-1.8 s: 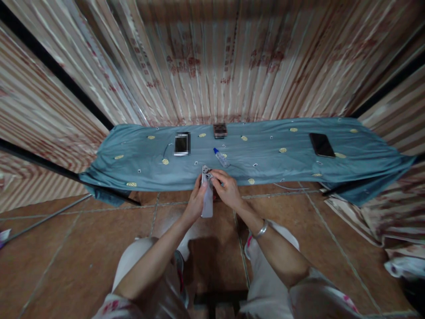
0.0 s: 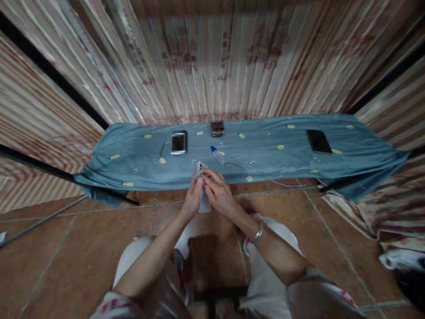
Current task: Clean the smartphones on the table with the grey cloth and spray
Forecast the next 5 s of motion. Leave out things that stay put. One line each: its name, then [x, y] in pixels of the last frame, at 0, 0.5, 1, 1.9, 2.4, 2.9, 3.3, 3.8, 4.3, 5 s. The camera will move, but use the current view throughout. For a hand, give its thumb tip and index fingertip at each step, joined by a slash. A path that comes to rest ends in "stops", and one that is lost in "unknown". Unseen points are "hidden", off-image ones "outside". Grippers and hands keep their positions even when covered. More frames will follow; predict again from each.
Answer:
lavender-backed smartphone with black screen: [203, 192] [208, 195] [208, 190] [203, 181] [191, 178] [181, 175] [177, 172] [181, 172] [186, 173] [190, 178]
grey cloth: [201, 175] [205, 171] [213, 170] [211, 170] [203, 180] [194, 197] [190, 200] [191, 199] [191, 202] [203, 198]
left hand: [200, 177]/[202, 170] [209, 181]/[205, 169] [208, 180]/[206, 169] [197, 169]/[202, 167] [179, 167]/[191, 166] [166, 166]/[171, 161] [173, 165]/[165, 158] [181, 167]/[173, 159] [185, 171]/[170, 163] [182, 173]/[174, 163]
right hand: [206, 184]/[196, 175] [211, 178]/[204, 166] [215, 172]/[207, 163] [213, 173]/[205, 174] [205, 184]/[199, 186] [198, 193]/[194, 196] [192, 203]/[182, 198] [193, 202]/[188, 194] [194, 197]/[189, 193] [200, 187]/[201, 196]

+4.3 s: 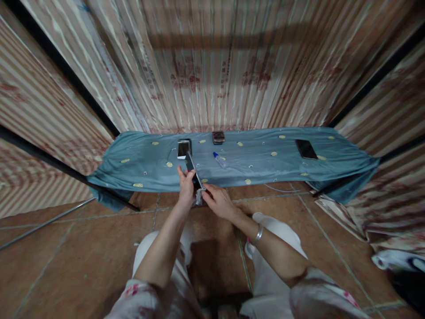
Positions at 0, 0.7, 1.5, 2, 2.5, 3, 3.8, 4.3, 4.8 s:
lavender-backed smartphone with black screen: [194, 173] [197, 177] [208, 181] [209, 180] [214, 185] [211, 182] [216, 186] [216, 182] [210, 179]
grey cloth: [199, 197] [209, 195] [218, 181] [220, 179] [227, 172] [208, 177] [212, 171] [221, 167] [206, 175]
left hand: [194, 170]/[180, 165] [191, 172]/[182, 165] [194, 176]/[188, 168] [200, 177]/[218, 178] [204, 179]/[222, 181] [203, 178]/[215, 176] [208, 181]/[219, 177] [207, 178]/[222, 182] [202, 177]/[212, 174]
right hand: [202, 193]/[198, 189] [207, 184]/[207, 193] [215, 170]/[217, 179] [216, 169]/[217, 176] [226, 161]/[224, 160] [212, 177]/[206, 166] [217, 179]/[208, 170] [224, 172]/[219, 163] [212, 183]/[203, 174]

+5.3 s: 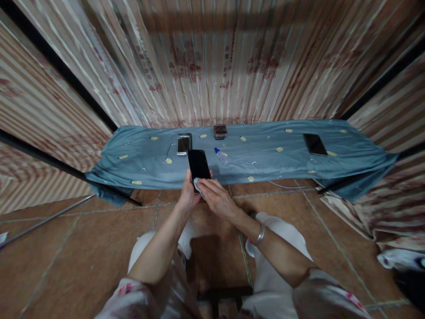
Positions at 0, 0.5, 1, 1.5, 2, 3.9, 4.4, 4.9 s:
lavender-backed smartphone with black screen: [200, 172] [214, 180] [218, 181] [212, 176] [205, 170] [233, 147] [230, 145] [229, 144]
grey cloth: [197, 184] [211, 171] [216, 164] [214, 167] [199, 180] [241, 160] [242, 158] [247, 158]
left hand: [189, 169]/[207, 168] [205, 176]/[216, 174] [208, 179]/[218, 177] [201, 173]/[212, 171] [195, 172]/[210, 173] [189, 166]/[198, 166] [183, 169]/[193, 167] [183, 171]/[193, 168]
right hand: [204, 193]/[194, 184] [215, 178]/[207, 169] [219, 169]/[213, 161] [218, 173]/[211, 164] [203, 187]/[194, 179] [239, 150]/[238, 152] [239, 148]/[240, 147] [245, 146]/[244, 149]

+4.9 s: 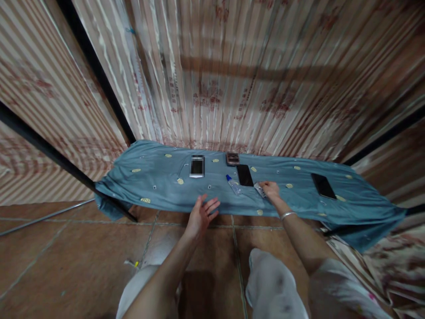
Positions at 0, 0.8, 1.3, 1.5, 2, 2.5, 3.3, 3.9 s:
grey cloth: [260, 190] [213, 201] [221, 211] [217, 213] [215, 203] [212, 200] [211, 205] [211, 204]
clear spray bottle with blue cap: [233, 184] [233, 184] [233, 183] [232, 186] [237, 208] [228, 214] [226, 212] [230, 206]
left hand: [199, 196]/[208, 194] [210, 198]/[213, 198] [218, 205]/[220, 208] [216, 202]/[214, 197] [211, 199]/[213, 195] [206, 197]/[212, 190] [205, 199]/[213, 198] [202, 198]/[211, 195]
right hand: [258, 178]/[257, 180] [217, 196]/[212, 189] [227, 184]/[227, 181] [227, 181]/[227, 184] [235, 198]/[225, 189] [223, 209]/[215, 195] [218, 210]/[215, 193] [222, 205]/[222, 187]

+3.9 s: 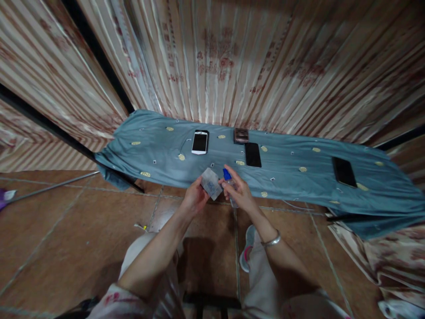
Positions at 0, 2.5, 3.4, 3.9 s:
grey cloth: [211, 183] [228, 188] [245, 179] [239, 180]
clear spray bottle with blue cap: [231, 187] [233, 160] stops
white-framed smartphone: [200, 143] hidden [227, 182] [221, 193]
right hand: [223, 185]/[224, 166] [232, 178]/[229, 178] [240, 171]/[242, 170] [233, 177]/[234, 176]

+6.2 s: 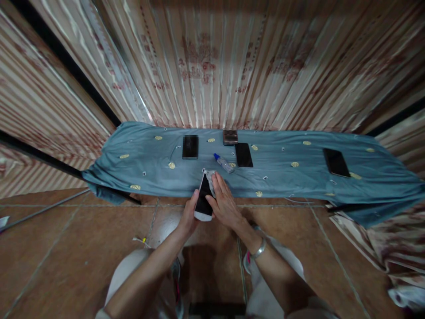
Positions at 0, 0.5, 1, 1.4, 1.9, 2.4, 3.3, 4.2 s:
grey cloth: [212, 180] [196, 189] [189, 201] [198, 195] [206, 193] [211, 189] [216, 185] [204, 203]
white-framed smartphone: [205, 197] [202, 191] [193, 189] [197, 188] [206, 209] [207, 208] [214, 198] [207, 195]
left hand: [200, 189]/[210, 190] [188, 185]/[205, 184] [184, 184]/[201, 185] [190, 184]/[202, 187] [201, 198]/[210, 196] [201, 197]/[212, 200] [208, 192]/[218, 195] [198, 193]/[210, 189]
right hand: [207, 196]/[212, 174] [193, 211]/[196, 185] [183, 231]/[186, 201] [195, 215]/[196, 192] [204, 212]/[204, 188] [203, 215]/[199, 195] [222, 190]/[219, 175] [200, 217]/[203, 191]

